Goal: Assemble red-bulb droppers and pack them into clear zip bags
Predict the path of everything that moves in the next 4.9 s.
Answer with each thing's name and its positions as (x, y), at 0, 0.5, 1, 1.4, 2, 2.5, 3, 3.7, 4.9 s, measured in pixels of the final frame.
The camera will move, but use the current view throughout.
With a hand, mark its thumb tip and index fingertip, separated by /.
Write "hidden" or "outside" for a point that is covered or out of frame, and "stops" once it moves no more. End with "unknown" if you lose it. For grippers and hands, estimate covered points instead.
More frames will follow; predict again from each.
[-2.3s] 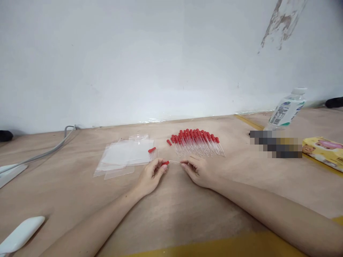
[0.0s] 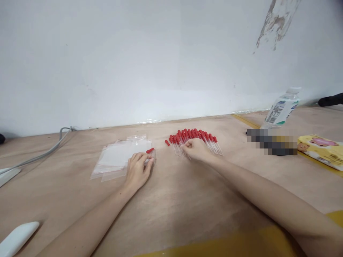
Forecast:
red rubber bulb: (150, 151) (150, 151) (150, 151) (153, 150) (161, 163) (161, 163) (161, 167) (160, 171) hidden
clear dropper tube: hidden hidden (172, 158) (176, 157) (172, 160) (170, 163) (171, 165) (171, 169) (184, 149)
left hand: (152, 159)/(153, 160) (151, 160)/(152, 159) (148, 153)/(147, 150) (154, 148)/(151, 151) (164, 166)/(165, 163) (163, 165)/(165, 166) (165, 168)/(167, 169) (167, 173)/(167, 172) (141, 153)/(139, 147)
right hand: (182, 147)/(184, 153) (163, 147)/(168, 148) (172, 162)/(173, 161) (175, 162)/(179, 162) (179, 161)/(175, 162) (176, 164)/(171, 166) (179, 164)/(174, 166) (176, 168)/(175, 170) (183, 143)/(184, 148)

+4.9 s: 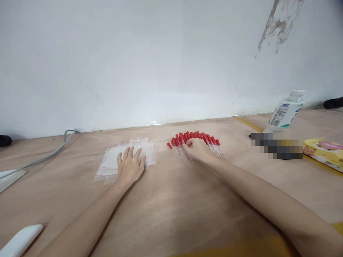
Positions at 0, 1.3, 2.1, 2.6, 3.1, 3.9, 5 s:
clear zip bag: (135, 155) (174, 169) (178, 180) (180, 180) (180, 179) (182, 179) (183, 179)
red-bulb dropper: hidden hidden hidden hidden (206, 141) (187, 179) (186, 183)
left hand: (144, 155)/(141, 150) (167, 182)/(170, 167) (165, 192)/(170, 172) (166, 192)/(173, 174) (167, 193)/(172, 173) (173, 191)/(177, 176) (170, 190)/(178, 181)
right hand: (186, 146)/(187, 151) (190, 171)/(184, 165) (200, 189)/(190, 181) (187, 131)/(187, 134) (210, 128)/(209, 133) (197, 177)/(194, 177) (200, 125)/(199, 127)

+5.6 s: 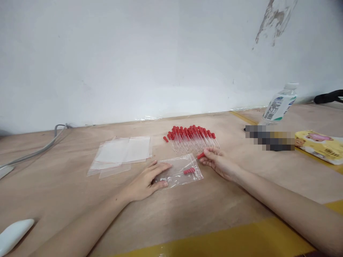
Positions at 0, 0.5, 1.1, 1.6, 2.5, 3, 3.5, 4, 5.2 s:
red-bulb dropper: (195, 159) (182, 170) (179, 175) stops
red-bulb dropper: hidden hidden hidden (184, 133) (201, 155) (189, 167) (180, 168) (179, 168) (179, 172)
right hand: (203, 149)/(205, 152) (192, 167)/(193, 166) (196, 169)/(191, 170) (181, 125)/(183, 127) (208, 145)/(210, 151) (197, 163)/(198, 164) (193, 167)/(187, 165) (189, 163)/(189, 167) (178, 123)/(179, 127)

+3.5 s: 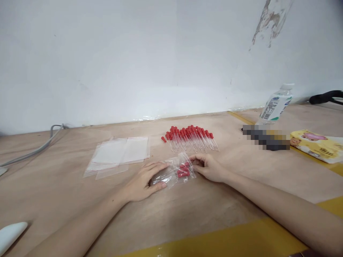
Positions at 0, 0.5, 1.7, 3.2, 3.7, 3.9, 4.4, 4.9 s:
red-bulb dropper: hidden hidden (179, 132) (180, 166) (176, 169) stops
red-bulb dropper: (167, 145) (167, 145) (167, 145) (167, 145) (167, 145) (166, 143) (169, 139) (205, 146)
right hand: (191, 167)/(185, 165) (186, 163)/(187, 167) (176, 123)/(177, 127) (191, 164)/(188, 164) (184, 141)/(184, 142) (165, 139)/(168, 140) (166, 133)/(168, 136) (205, 138)/(210, 135)

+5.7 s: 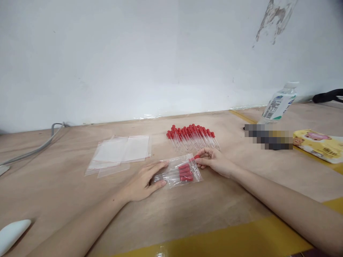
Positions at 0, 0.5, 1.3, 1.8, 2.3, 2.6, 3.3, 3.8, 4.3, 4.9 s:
clear zip bag: (178, 171) (178, 171) (171, 174) (156, 148) (154, 145) stops
clear zip bag: hidden hidden (128, 150) (126, 149) (154, 158) (170, 174) (177, 174) stops
red-bulb dropper: (191, 160) (179, 164) hidden hidden hidden hidden hidden hidden hidden hidden
red-bulb dropper: hidden hidden hidden hidden (178, 132) (177, 134) (206, 152) (192, 168) (191, 168) (185, 174)
left hand: (164, 181)/(170, 163) (165, 182)/(171, 163) (144, 154)/(144, 146) (131, 155)/(132, 151) (146, 167)/(157, 160) (162, 193)/(171, 177) (168, 188)/(174, 172) (166, 183)/(174, 169) (166, 183)/(175, 174) (171, 184)/(176, 173)
right hand: (194, 160)/(197, 157) (188, 158)/(189, 160) (193, 190)/(175, 179) (143, 165)/(151, 150) (174, 124)/(176, 124) (174, 126)/(175, 128) (212, 139)/(214, 141) (202, 169)/(202, 162) (198, 168)/(200, 163) (193, 173)/(192, 171)

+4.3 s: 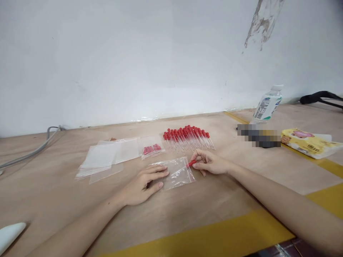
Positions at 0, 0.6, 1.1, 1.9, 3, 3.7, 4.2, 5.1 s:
red-bulb dropper: (185, 166) (180, 172) (178, 173) (179, 176) stops
red-bulb dropper: hidden hidden hidden (183, 137) (192, 156) (179, 170) stops
red-bulb dropper: hidden hidden hidden hidden hidden hidden (181, 137) (206, 148)
left hand: (163, 182)/(171, 173) (168, 183)/(172, 173) (169, 183)/(173, 170) (161, 183)/(169, 174) (162, 179)/(166, 162) (163, 181)/(169, 167) (163, 181)/(170, 169) (161, 181)/(170, 171)
right hand: (193, 166)/(195, 162) (188, 172)/(188, 170) (185, 172)/(192, 171) (179, 131)/(179, 133) (198, 147)/(201, 148) (188, 168)/(188, 170) (180, 134)/(180, 136) (211, 136)/(213, 139)

